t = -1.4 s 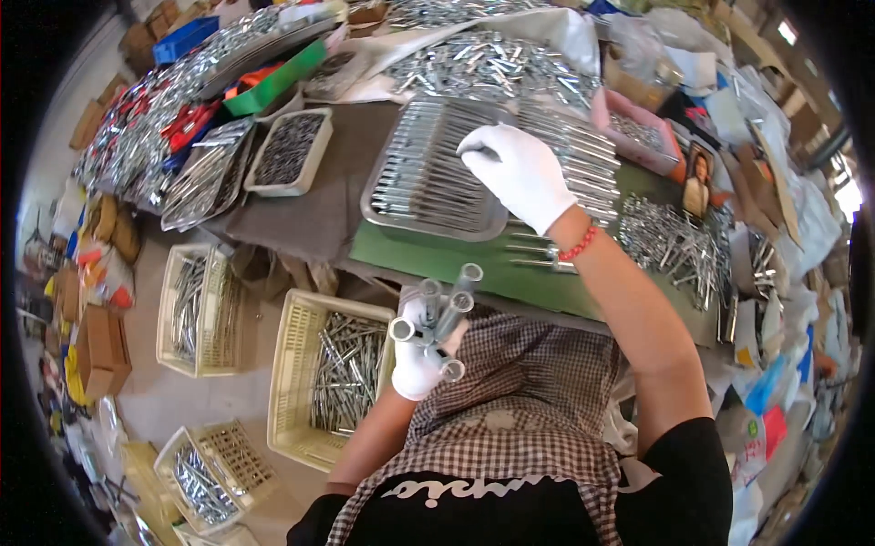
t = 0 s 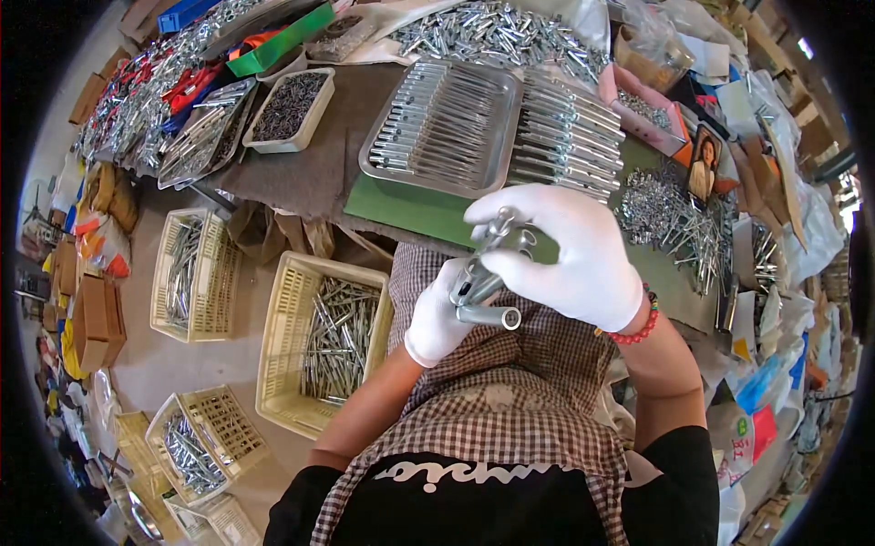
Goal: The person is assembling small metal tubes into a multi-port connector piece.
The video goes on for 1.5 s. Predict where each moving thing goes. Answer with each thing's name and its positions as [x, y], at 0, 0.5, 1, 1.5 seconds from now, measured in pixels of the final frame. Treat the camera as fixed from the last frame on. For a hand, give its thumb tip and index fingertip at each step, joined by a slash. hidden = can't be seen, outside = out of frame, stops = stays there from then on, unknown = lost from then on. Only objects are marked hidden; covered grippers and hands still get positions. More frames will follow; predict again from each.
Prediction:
bunch of metal tubes: [481, 284] [474, 287] [446, 279] [436, 274]
thin metal rod insert: [499, 227] [479, 244] hidden hidden
left hand: [492, 295]/[473, 264] [492, 297]/[469, 268] [463, 290]/[441, 264] [457, 283]/[436, 263]
right hand: [499, 255]/[481, 216] [485, 263]/[475, 239] [431, 154]/[421, 142] [417, 111]/[424, 101]

